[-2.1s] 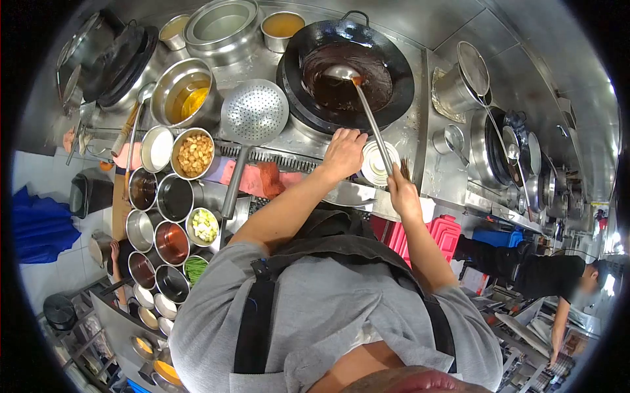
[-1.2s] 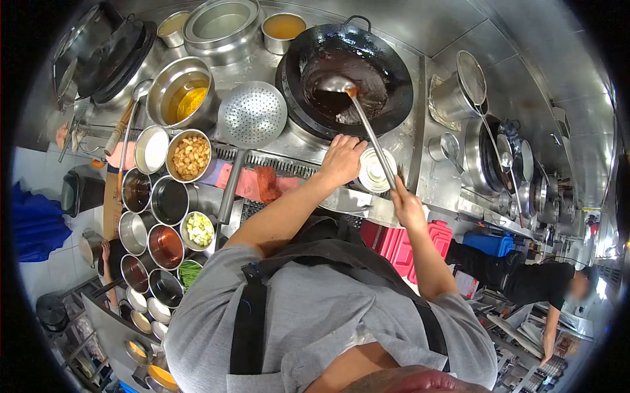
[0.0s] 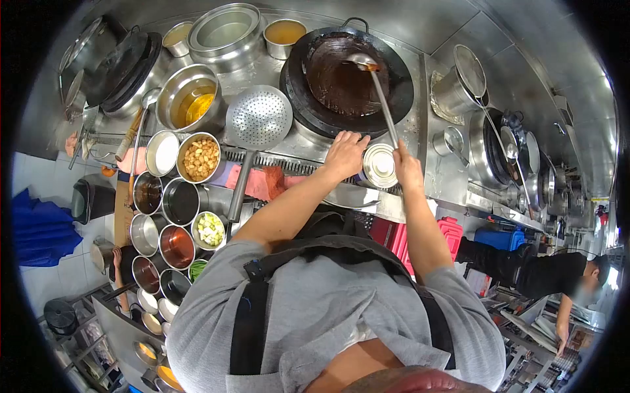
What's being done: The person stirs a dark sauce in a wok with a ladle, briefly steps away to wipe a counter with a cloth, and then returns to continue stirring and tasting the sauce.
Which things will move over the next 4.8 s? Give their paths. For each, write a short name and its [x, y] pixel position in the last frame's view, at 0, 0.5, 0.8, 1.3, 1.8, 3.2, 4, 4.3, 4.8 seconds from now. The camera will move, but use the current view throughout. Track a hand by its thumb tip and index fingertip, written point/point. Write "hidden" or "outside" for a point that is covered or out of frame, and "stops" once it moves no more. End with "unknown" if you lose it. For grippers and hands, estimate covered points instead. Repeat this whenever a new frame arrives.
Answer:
long steel ladle with wooden handle: [383, 101] [388, 140] [368, 107] [403, 132] [373, 100] [393, 137] [407, 136] [367, 120] [405, 125]
right hand: [395, 151]/[399, 138] [422, 205]/[426, 187] [387, 162]/[391, 149] [433, 195]/[439, 182] [386, 155]/[392, 143] [424, 201]/[428, 184] [436, 199]/[440, 183] [398, 182]/[401, 167] [429, 187]/[434, 173]

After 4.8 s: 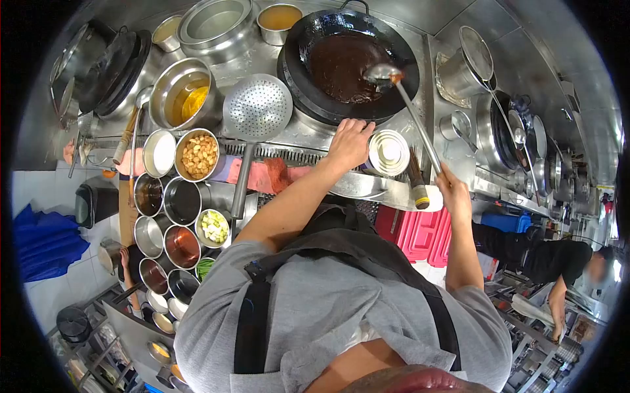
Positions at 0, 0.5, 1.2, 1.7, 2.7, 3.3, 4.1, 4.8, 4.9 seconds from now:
long steel ladle with wooden handle: [412, 111] [374, 87] [369, 107] [409, 108] [408, 119] [401, 84] [379, 90] [380, 113] [380, 113]
right hand: [438, 177]/[443, 162] [400, 146]/[404, 131] [406, 176]/[410, 158] [435, 177]/[441, 159] [444, 191]/[448, 172] [423, 141]/[427, 126] [398, 153]/[405, 139] [386, 253]/[391, 254] [392, 245]/[395, 245]

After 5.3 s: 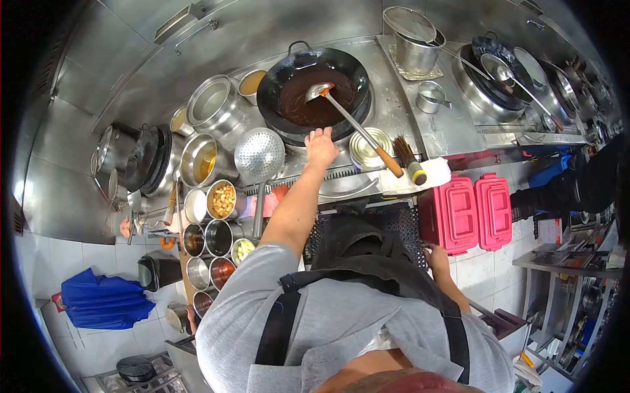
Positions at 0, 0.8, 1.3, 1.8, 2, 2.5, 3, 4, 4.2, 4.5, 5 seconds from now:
right hand: [423, 247]/[428, 244] [428, 269]/[432, 267] [437, 274]/[436, 276] [437, 279]/[439, 280] [441, 278]/[441, 277] [437, 278]/[437, 275] [433, 283]/[437, 275] stops

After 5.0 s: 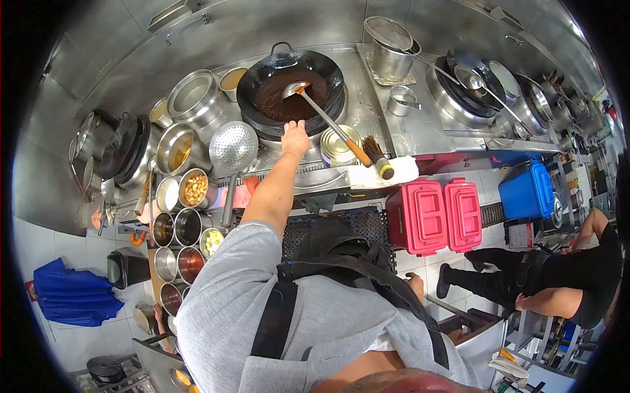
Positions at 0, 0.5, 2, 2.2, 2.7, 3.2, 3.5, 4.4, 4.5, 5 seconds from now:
long steel ladle with wooden handle: [326, 117] [326, 117] [326, 117] [326, 117] [320, 111] [327, 115] [325, 125] [340, 124] [326, 130] [344, 99]
left hand: [305, 138]/[302, 120] [304, 136]/[302, 118] [302, 136]/[303, 118] [303, 136]/[303, 118] [302, 135]/[302, 119] [303, 129]/[301, 119] [302, 129]/[301, 124] [304, 123]/[300, 128] stops
right hand: [404, 278]/[408, 272] [408, 277]/[408, 276] [498, 342]/[506, 316] [490, 311]/[497, 287] [353, 156]/[353, 144] [347, 154]/[346, 134] [343, 160]/[343, 143] [372, 144]/[371, 130] [356, 149]/[357, 136] [357, 124]/[360, 114]

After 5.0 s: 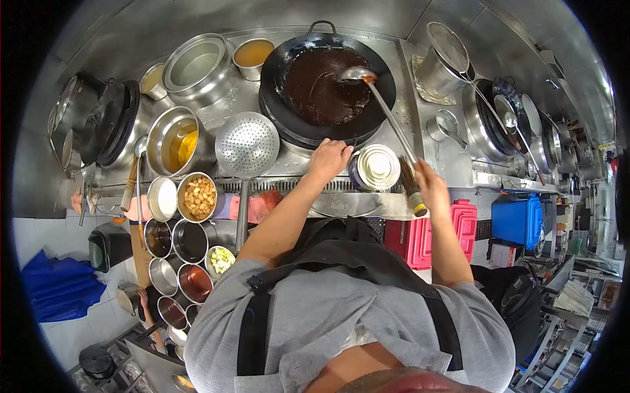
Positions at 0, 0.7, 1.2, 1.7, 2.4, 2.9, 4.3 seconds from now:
long steel ladle with wooden handle: [387, 111] [360, 103] [377, 139] [370, 102] [344, 115] [392, 132] [351, 107]
right hand: [417, 171]/[421, 157] [389, 159]/[392, 146] [421, 206]/[424, 190] [401, 158]/[404, 145] [380, 175]/[383, 161] [435, 195]/[438, 181] [389, 162]/[392, 151]

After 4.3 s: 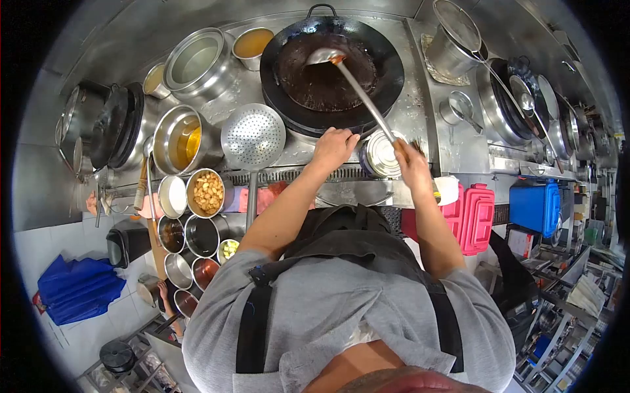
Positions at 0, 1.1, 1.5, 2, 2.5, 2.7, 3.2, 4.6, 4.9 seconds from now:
long steel ladle with wooden handle: [359, 91] [385, 84] [374, 125] [386, 83] [363, 112] [363, 87] [364, 110] [378, 101] [386, 109]
left hand: [357, 135]/[349, 136] [357, 135]/[349, 137] [357, 135]/[350, 137] [357, 135]/[349, 137] [357, 135]/[350, 136] [357, 134]/[350, 136] [356, 134]/[350, 136] [356, 135]/[349, 134] [343, 120]/[341, 113]
right hand: [398, 150]/[401, 138] [417, 147]/[422, 134] [423, 194]/[426, 178] [419, 145]/[423, 133] [410, 185]/[413, 168] [400, 149]/[404, 137] [387, 168]/[387, 156] [407, 186]/[412, 186] [410, 198]/[411, 190]

